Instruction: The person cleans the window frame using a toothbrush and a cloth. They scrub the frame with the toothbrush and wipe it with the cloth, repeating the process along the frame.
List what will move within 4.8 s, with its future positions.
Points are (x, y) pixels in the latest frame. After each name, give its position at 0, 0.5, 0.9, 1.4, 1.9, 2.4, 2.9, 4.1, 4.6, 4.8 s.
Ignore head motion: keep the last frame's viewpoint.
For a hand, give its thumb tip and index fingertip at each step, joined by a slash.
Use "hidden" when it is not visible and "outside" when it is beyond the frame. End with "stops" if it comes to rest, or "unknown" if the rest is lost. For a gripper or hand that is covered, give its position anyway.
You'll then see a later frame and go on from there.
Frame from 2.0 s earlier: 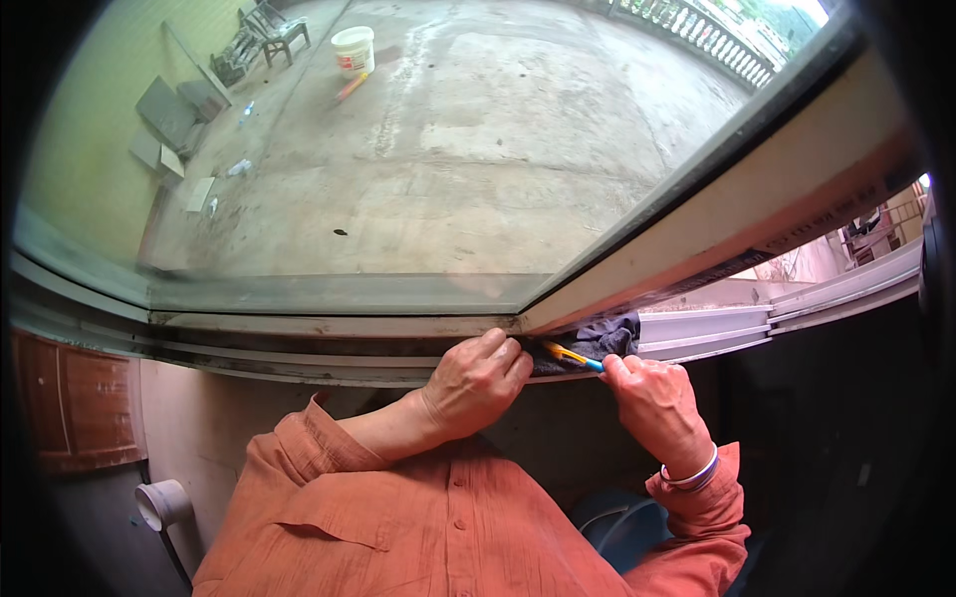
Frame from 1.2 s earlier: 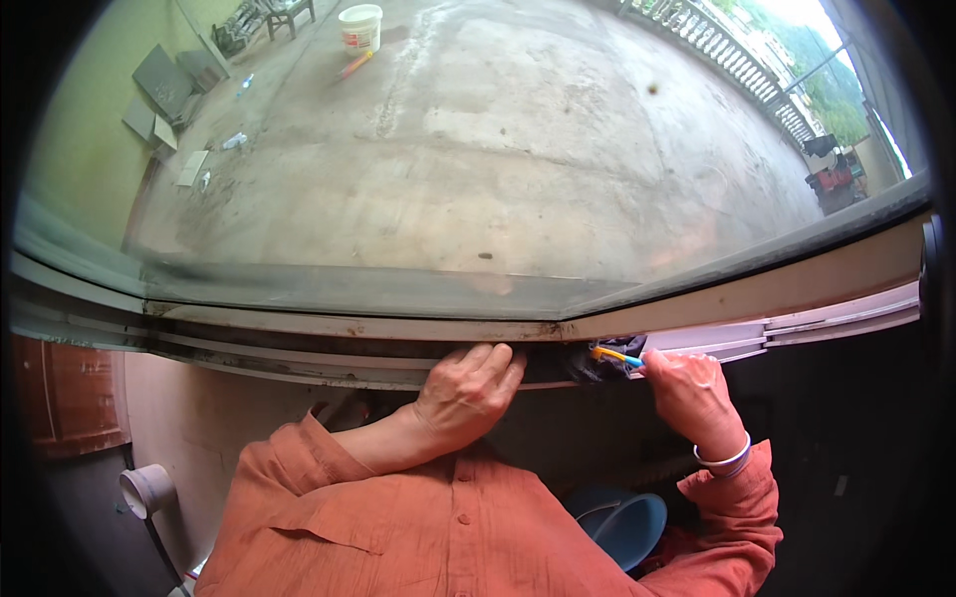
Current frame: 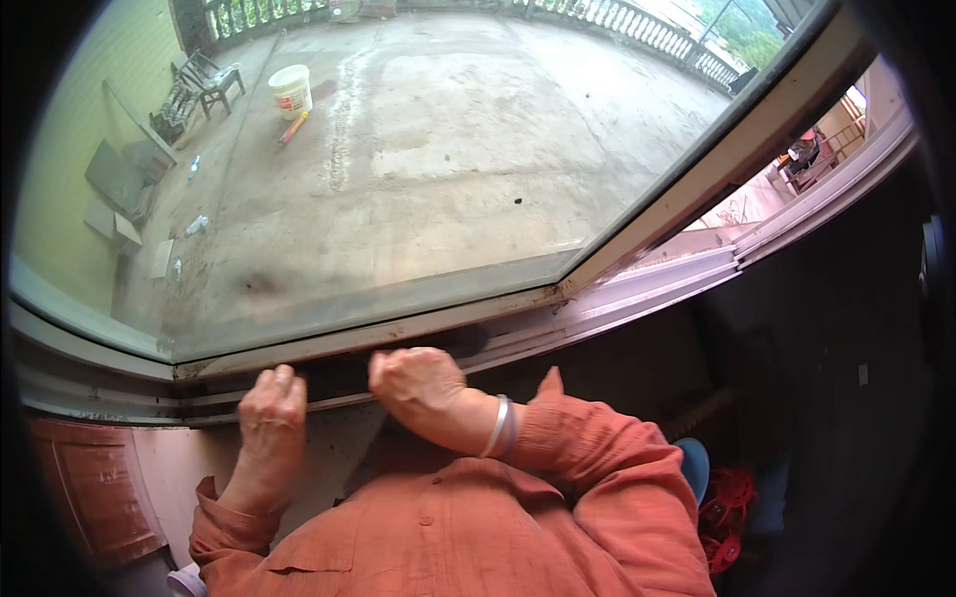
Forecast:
yellow and blue toothbrush: (413, 375) (207, 425) (606, 349) (650, 319) (628, 297) (617, 293) (600, 298) (682, 205) (654, 340) (636, 328)
dark grey cloth: (358, 373) (168, 440) (301, 394) (558, 331) (580, 321) (579, 323) (580, 318) (436, 380) (575, 360) (598, 356)
sliding glass window panel: (381, 179) (381, 179) (381, 179) (381, 179) (381, 179) (381, 179) (381, 179) (459, 131) (552, 130) (552, 130)
left hand: (290, 397)/(293, 391) (109, 432)/(113, 423) (217, 392)/(223, 369) (582, 353)/(591, 334) (604, 355)/(619, 326) (582, 356)/(597, 329) (590, 345)/(604, 323) (364, 387)/(372, 380) (539, 372)/(539, 357) (568, 369)/(578, 350)
right hand: (390, 374)/(397, 375) (257, 422)/(266, 416) (616, 357)/(619, 356) (661, 329)/(667, 323) (659, 303)/(657, 304) (642, 298)/(644, 299) (622, 305)/(622, 306) (645, 237)/(658, 214) (618, 365)/(619, 317) (615, 343)/(614, 333)

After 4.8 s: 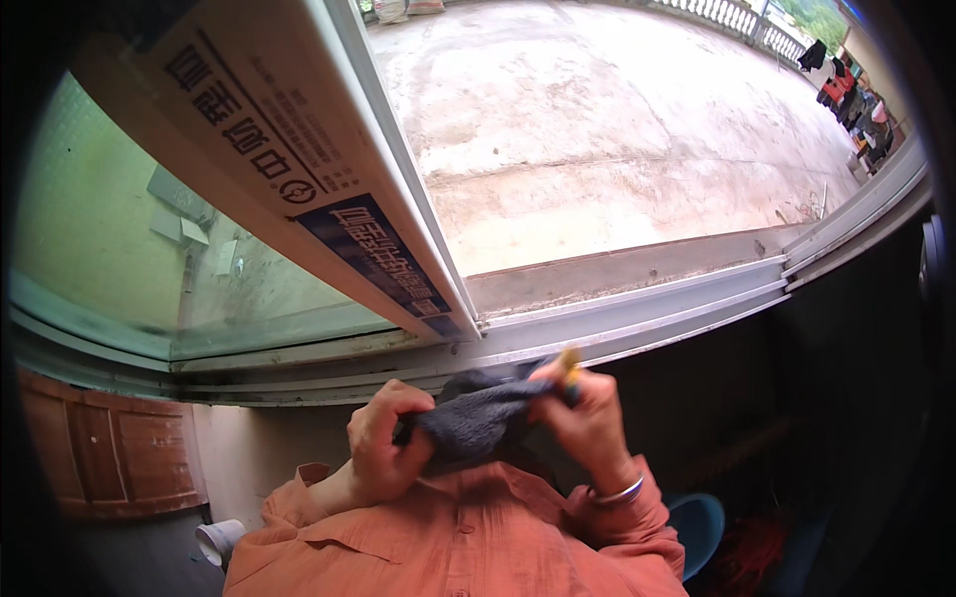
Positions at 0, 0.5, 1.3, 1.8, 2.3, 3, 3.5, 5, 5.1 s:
yellow and blue toothbrush: (569, 381) (498, 291) (506, 287) (547, 285) (753, 330) (510, 289) (700, 265) (798, 443) (781, 448)
dark grey cloth: (481, 413) (508, 363) (516, 352) (550, 341) (507, 401) (271, 413) (183, 431) (212, 354) (211, 356)
sliding glass window panel: (179, 231) (179, 231) (179, 231) (179, 231) (179, 231) (208, 192) (284, 175) (322, 178) (307, 186)
left hand: (427, 422)/(426, 406) (500, 409)/(502, 396) (509, 394)/(513, 383) (539, 381)/(548, 368) (449, 409)/(452, 401) (239, 429)/(237, 425) (152, 438)/(152, 422) (169, 317)/(184, 302) (169, 318)/(185, 302)
right hand: (532, 397)/(530, 384) (502, 316)/(509, 295) (513, 311)/(523, 296) (562, 305)/(577, 297) (681, 327)/(713, 287) (457, 281)/(545, 242) (620, 255)/(695, 232) (777, 396)/(783, 387) (758, 407)/(762, 397)

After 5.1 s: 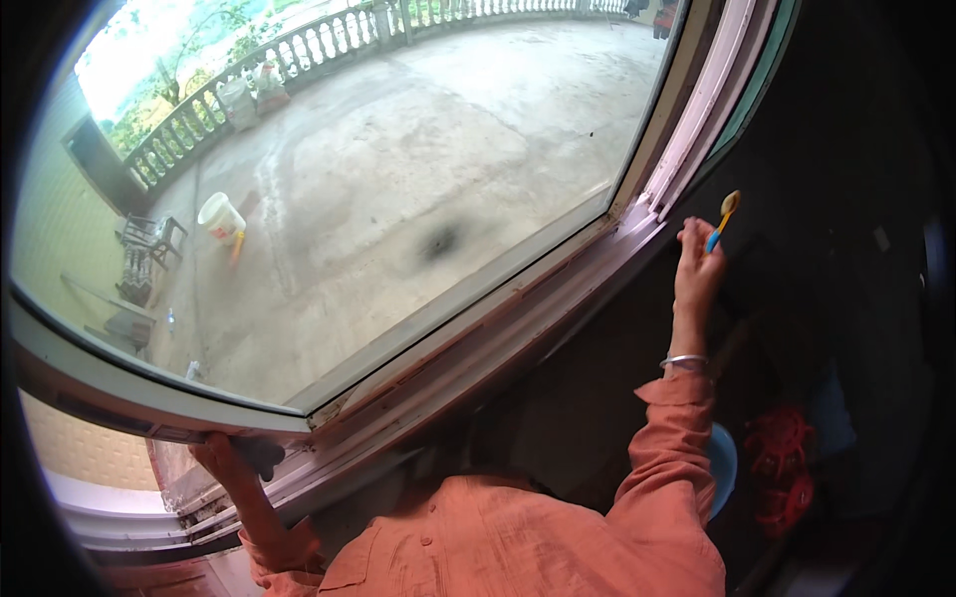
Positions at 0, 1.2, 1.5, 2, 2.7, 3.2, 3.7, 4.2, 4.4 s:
yellow and blue toothbrush: (720, 230) (552, 380) (444, 462) (447, 417) (329, 476) (300, 468) (342, 509) (433, 510) (436, 509)
dark grey cloth: (260, 455) (245, 482) (230, 472) (323, 381) (319, 390) (245, 364) (210, 427) (318, 420) (306, 417)
sliding glass window panel: (366, 209) (498, 151) (498, 151) (486, 193) (448, 236) (416, 261) stops
left hand: (199, 429)/(206, 412) (229, 425)/(229, 418) (221, 434)/(200, 377) (319, 334)/(296, 309) (328, 357)/(307, 311) (225, 308)/(243, 288) (170, 364)/(185, 374) (349, 442)/(332, 424) (341, 436)/(336, 421)
right hand: (691, 218)/(690, 219) (520, 399)/(519, 394) (462, 495)/(450, 472) (471, 445)/(471, 436) (356, 501)/(355, 502) (325, 493)/(320, 492) (364, 532)/(367, 530) (448, 529)/(449, 525) (455, 529)/(455, 525)

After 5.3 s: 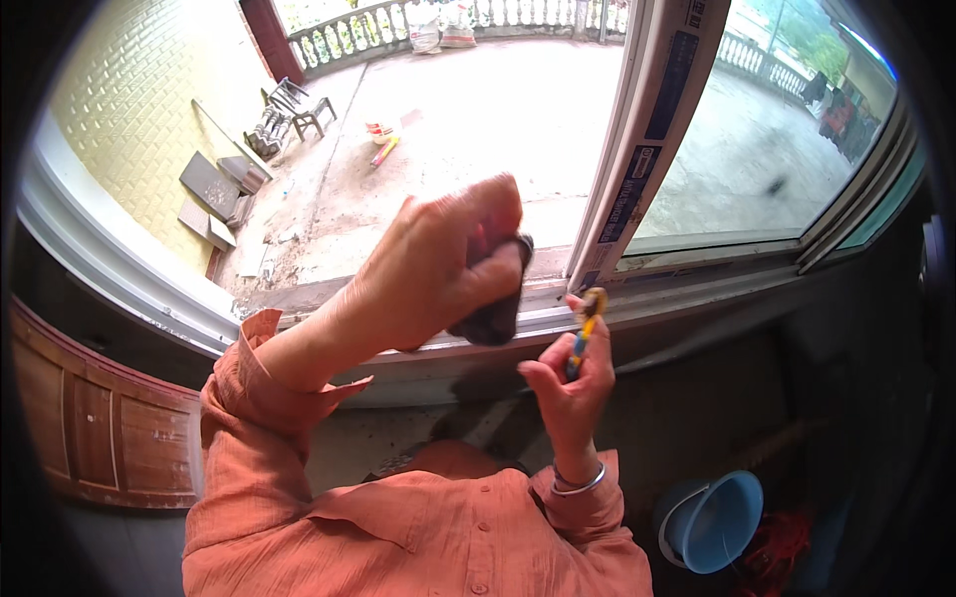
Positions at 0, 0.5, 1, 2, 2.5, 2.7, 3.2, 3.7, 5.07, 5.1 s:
yellow and blue toothbrush: (581, 340) (611, 268) (681, 342) (687, 371) (630, 348) (592, 356) (621, 385) (608, 402) (314, 324) (315, 324)
dark grey cloth: (493, 298) (567, 317) (594, 313) (528, 318) (377, 341) (331, 346) (447, 266) (393, 324) (268, 460) (274, 460)
left hand: (494, 250)/(488, 236) (523, 265)/(520, 245) (650, 331)/(647, 291) (555, 337)/(562, 307) (395, 362)/(394, 329) (336, 357)/(331, 342) (420, 301)/(429, 276) (402, 346)/(411, 320) (267, 465)/(251, 442) (270, 464)/(253, 441)
right hand: (527, 354)/(569, 311) (633, 285)/(640, 266) (667, 327)/(665, 326) (657, 358)/(652, 355) (596, 335)/(591, 335) (570, 346)/(568, 345) (604, 374)/(603, 370) (593, 398)/(593, 394) (333, 300)/(335, 300) (334, 301)/(335, 301)

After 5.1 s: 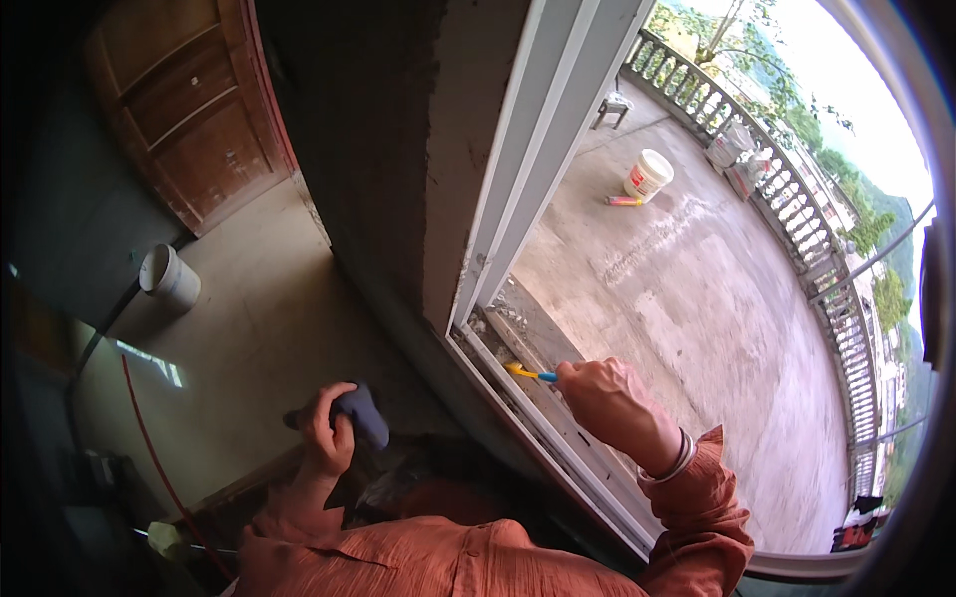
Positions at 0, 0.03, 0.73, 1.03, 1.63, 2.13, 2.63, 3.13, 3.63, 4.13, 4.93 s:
yellow and blue toothbrush: (538, 375) (538, 375) (493, 366) (474, 342) (554, 342) (489, 324) (522, 360) (499, 322) (503, 317) (498, 319) (483, 315)
dark grey cloth: (353, 413) (360, 423) (465, 394) (460, 393) (548, 404) (543, 415) (488, 398) (491, 398) (498, 396) (502, 399) (521, 401)
left hand: (344, 412)/(352, 381) (350, 417)/(357, 384) (457, 357)/(441, 302) (461, 349)/(440, 323) (544, 400)/(545, 362) (543, 421)/(542, 404) (550, 417)/(547, 402) (549, 417)/(541, 408) (552, 420)/(550, 401) (552, 420)/(553, 400) (542, 419)/(544, 396)
right hand: (579, 386)/(577, 385) (578, 387)/(576, 386) (529, 393)/(527, 397) (499, 368)/(502, 367) (579, 352)/(594, 353) (525, 342)/(524, 341) (550, 368)/(554, 366) (527, 337)/(529, 335) (524, 343)/(528, 353) (525, 334)/(523, 330) (512, 325)/(513, 330)

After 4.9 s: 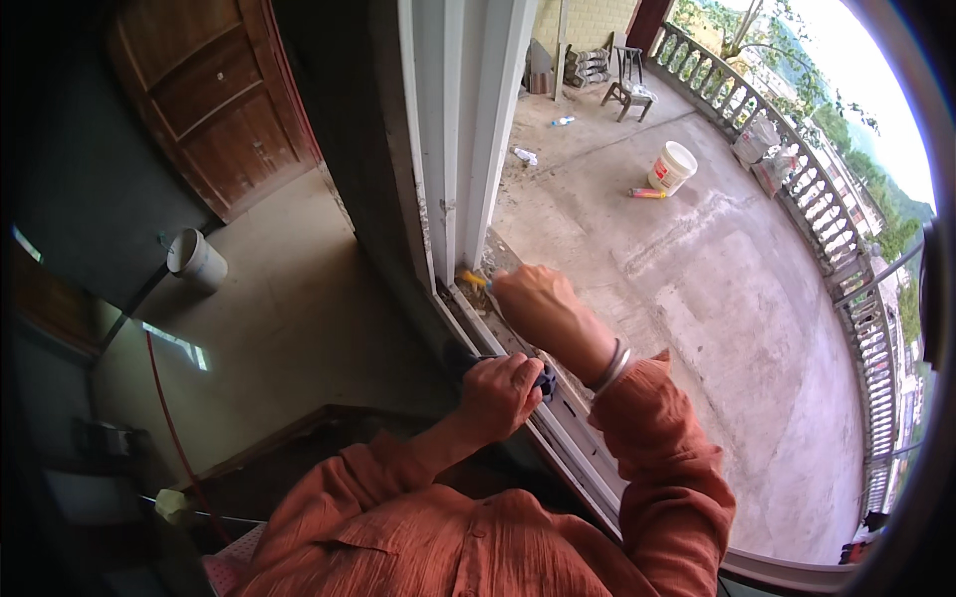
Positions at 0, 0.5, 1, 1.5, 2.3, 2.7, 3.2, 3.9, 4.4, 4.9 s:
yellow and blue toothbrush: (482, 284) (477, 285) (494, 282) (539, 332) (383, 395) (380, 396) (369, 406) (375, 406) (357, 401) (364, 400)
dark grey cloth: (515, 370) (514, 372) (520, 371) (467, 403) (439, 417) (436, 417) (422, 426) stops
left hand: (537, 391)/(538, 366) (536, 389)/(536, 367) (538, 386)/(540, 366) (454, 393)/(477, 349) (402, 397)/(408, 388) (399, 397)/(404, 390) (390, 405)/(396, 397) (397, 407)/(403, 400) (388, 410)/(389, 402) (396, 408)/(398, 398)
right hand: (511, 294)/(512, 300) (500, 305)/(503, 309) (517, 294)/(520, 299) (556, 348)/(564, 340) (498, 319)/(478, 295) (490, 313)/(477, 295) (517, 274)/(512, 272) (488, 299)/(484, 298) (520, 263)/(519, 267) (489, 294)/(474, 282)

